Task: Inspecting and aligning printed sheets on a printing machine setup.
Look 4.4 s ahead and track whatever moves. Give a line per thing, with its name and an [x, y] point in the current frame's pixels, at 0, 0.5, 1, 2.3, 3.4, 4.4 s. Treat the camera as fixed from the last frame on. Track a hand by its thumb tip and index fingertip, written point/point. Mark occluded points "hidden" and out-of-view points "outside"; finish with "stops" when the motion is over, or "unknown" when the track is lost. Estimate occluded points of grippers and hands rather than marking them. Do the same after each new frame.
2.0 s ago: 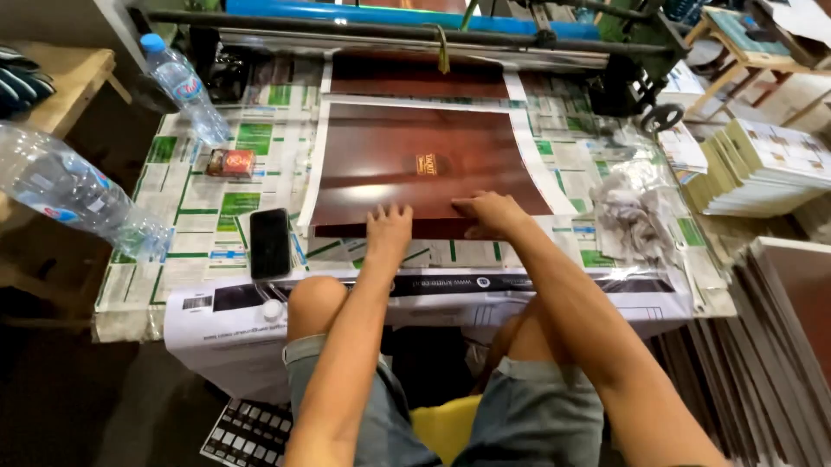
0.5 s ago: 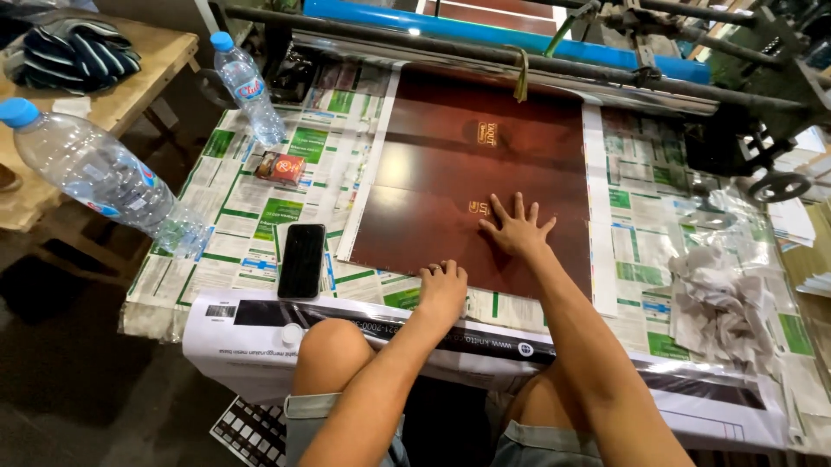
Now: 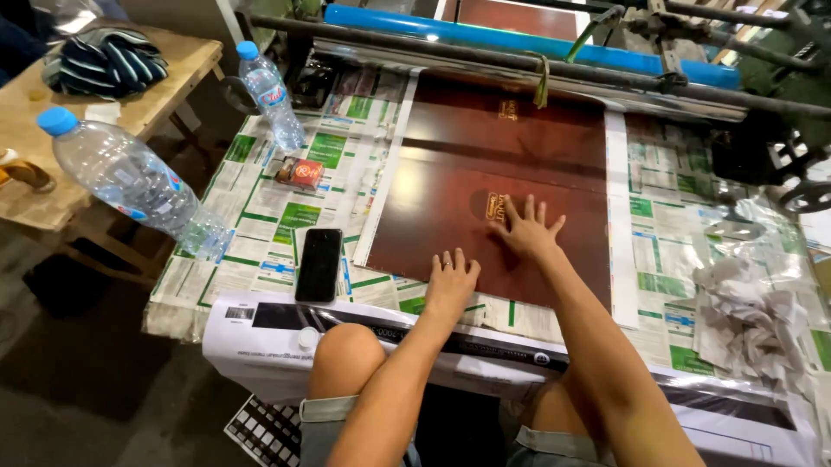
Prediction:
dark red printed sheet: [491, 214] [500, 199] [507, 183] [505, 111] [505, 111] hidden
dark red printed sheet: hidden [421, 258] [421, 258] [421, 258] [502, 178] [509, 129]
left hand: [464, 281]/[469, 258] [491, 266]/[499, 246] [483, 304]/[482, 283] [468, 283]/[475, 260] [484, 305]/[481, 286] [472, 287]/[478, 265]
right hand: [490, 224]/[508, 194] [532, 254]/[517, 242] [516, 295]/[515, 255] [495, 230]/[510, 197] [506, 291]/[510, 251] [502, 223]/[512, 194]

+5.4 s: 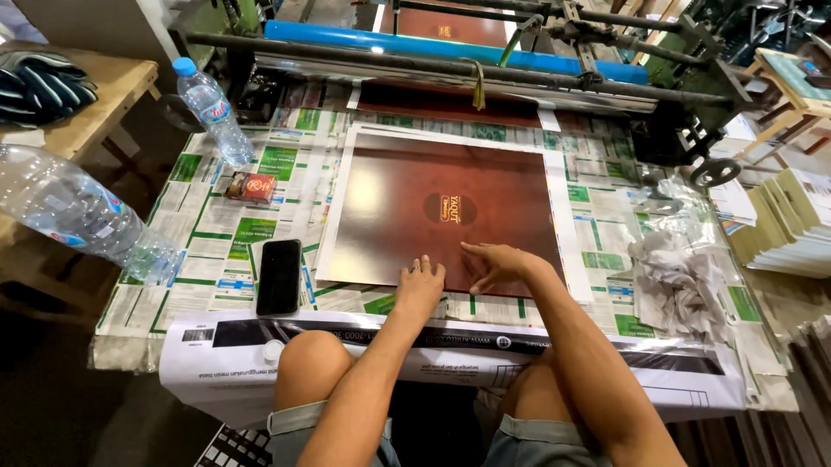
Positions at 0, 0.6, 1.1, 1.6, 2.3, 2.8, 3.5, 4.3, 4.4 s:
dark red printed sheet: [449, 209] [445, 207] [452, 207] [458, 210] [444, 202] [439, 183] [439, 158] [442, 108] [442, 108]
left hand: [434, 281]/[436, 265] [427, 286]/[431, 268] [425, 280]/[429, 268] [438, 290]/[434, 265] [431, 280]/[430, 258] [457, 246]/[462, 237] [443, 295]/[445, 269] [438, 273]/[439, 251] [438, 272]/[439, 251]
right hand: [475, 296]/[463, 242] [587, 423]/[572, 386] [658, 402]/[673, 451] [695, 442]/[690, 445] [482, 193]/[491, 194] [484, 239]/[472, 227] [450, 251]/[454, 226] [441, 219]/[454, 188] [445, 243]/[454, 201]

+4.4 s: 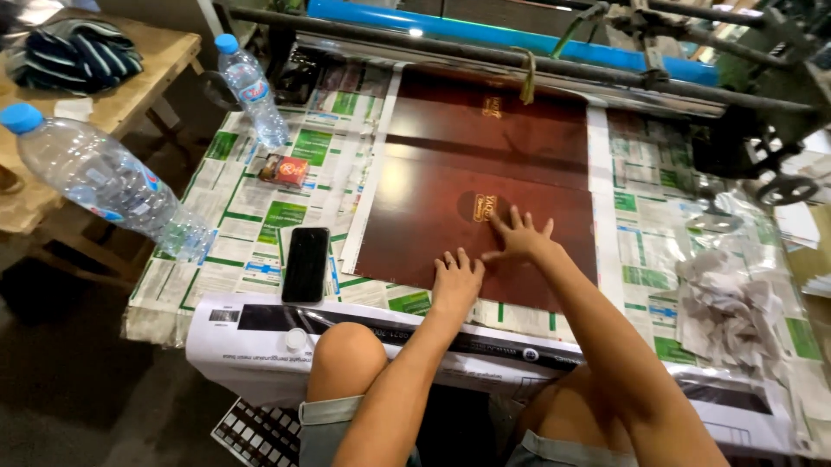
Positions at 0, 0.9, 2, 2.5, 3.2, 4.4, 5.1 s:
dark red printed sheet: [480, 217] [493, 184] [492, 146] [490, 138] [496, 121] hidden hidden
dark red printed sheet: hidden [475, 261] [475, 261] [475, 261] [495, 216] [501, 171] [500, 157]
left hand: [472, 279]/[474, 258] [488, 325]/[480, 298] [486, 320]/[479, 292] [483, 317]/[477, 292] [481, 283]/[474, 259] [488, 321]/[484, 290] [487, 321]/[483, 290]
right hand: [482, 250]/[495, 205] [504, 287]/[494, 251] [492, 244]/[502, 214] [487, 234]/[498, 204] [499, 287]/[497, 236] [489, 264]/[494, 227] [484, 245]/[493, 213]

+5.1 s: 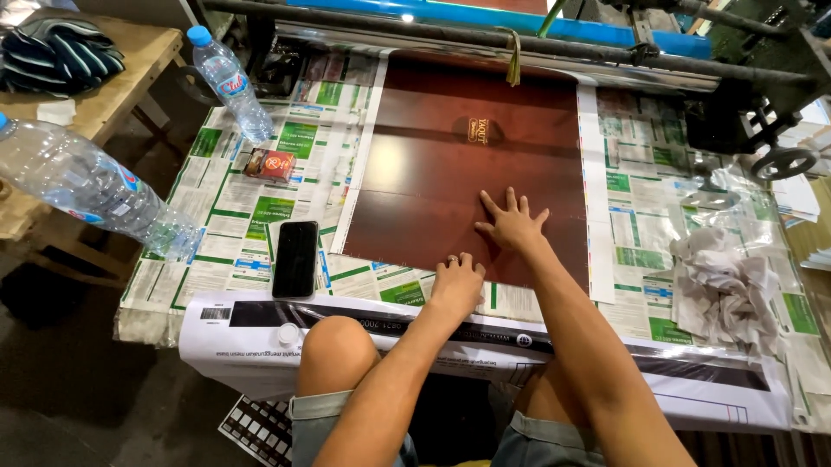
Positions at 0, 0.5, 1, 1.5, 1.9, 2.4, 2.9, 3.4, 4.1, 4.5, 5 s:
dark red printed sheet: [478, 131] [479, 103] [484, 83] [484, 83] hidden hidden hidden hidden hidden hidden hidden
dark red printed sheet: [454, 237] [454, 237] [471, 189] [487, 158] [480, 149] [473, 132] [475, 122] [475, 92] [475, 92] hidden hidden
dark red printed sheet: hidden hidden [456, 238] [456, 238] [456, 238] [456, 238] [456, 238] [456, 238] [479, 174] [482, 162] [480, 147]
left hand: [480, 301]/[475, 270] [463, 284]/[472, 253] [479, 253]/[473, 242] [481, 304]/[476, 264] [481, 302]/[476, 269] [482, 301]/[473, 269] [481, 302]/[473, 267] [465, 272]/[469, 236] [491, 237]/[495, 218] [484, 300]/[476, 265] [483, 300]/[475, 263]
right hand: [475, 225]/[483, 192] [477, 196]/[487, 169] [506, 279]/[489, 228] [496, 253]/[497, 236] [485, 270]/[488, 223] [479, 239]/[488, 203] [478, 229]/[488, 192] [476, 211]/[489, 178] [518, 227]/[504, 211] [500, 239]/[500, 218] [492, 251]/[498, 213]

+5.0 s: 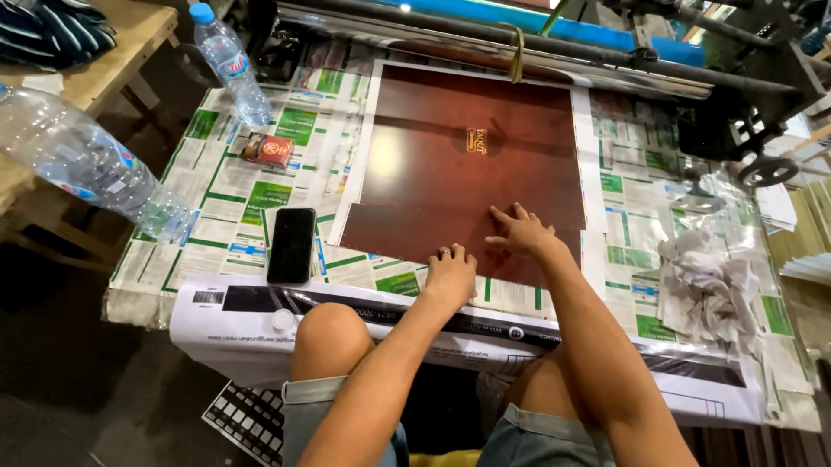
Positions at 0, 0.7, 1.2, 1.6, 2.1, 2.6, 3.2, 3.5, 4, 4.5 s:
dark red printed sheet: [476, 140] [477, 129] [479, 106] [480, 76] [480, 76] [480, 76] hidden hidden hidden hidden
dark red printed sheet: [448, 240] [448, 240] [448, 240] [448, 240] [475, 160] [473, 142] [470, 133] [470, 124] [470, 112] [476, 95]
left hand: [473, 294]/[466, 257] [473, 293]/[467, 258] [460, 270]/[465, 250] [461, 257]/[461, 239] [490, 255]/[497, 230] [475, 278]/[479, 260] [476, 287]/[477, 260] [477, 287]/[478, 259] [476, 286]/[477, 257] [469, 273]/[470, 236]
right hand: [484, 246]/[491, 209] [481, 231]/[490, 197] [479, 202]/[491, 175] [486, 204]/[498, 180] [520, 215]/[507, 194] [499, 253]/[492, 228] [482, 239]/[486, 206] [479, 223]/[488, 194] [476, 209]/[486, 181] [477, 203]/[490, 172]

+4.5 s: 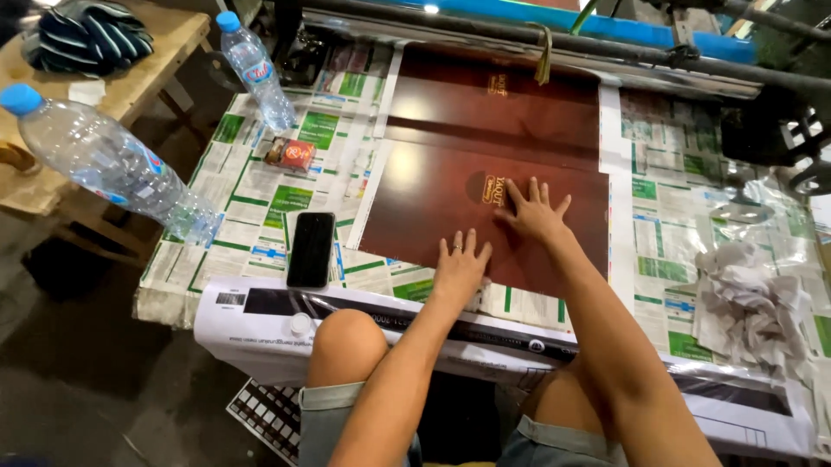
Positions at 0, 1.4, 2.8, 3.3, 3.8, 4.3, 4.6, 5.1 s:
dark red printed sheet: [490, 204] [496, 146] [497, 108] [502, 97] [502, 97] hidden hidden hidden
dark red printed sheet: hidden [471, 241] [471, 241] [471, 241] [493, 236] [493, 241] [498, 244] [509, 238]
left hand: [486, 281]/[488, 243] [487, 271]/[490, 259] [486, 276]/[487, 262] [491, 275]/[498, 266] [487, 282]/[492, 265] [485, 283]/[487, 270] [496, 292]/[489, 283] [489, 268]/[493, 260]
right hand: [496, 209]/[511, 176] [499, 249]/[507, 216] [493, 197]/[505, 169] [520, 285]/[507, 232] [509, 300]/[490, 242] [508, 307]/[493, 246] [498, 299]/[486, 246] [512, 263]/[498, 248]

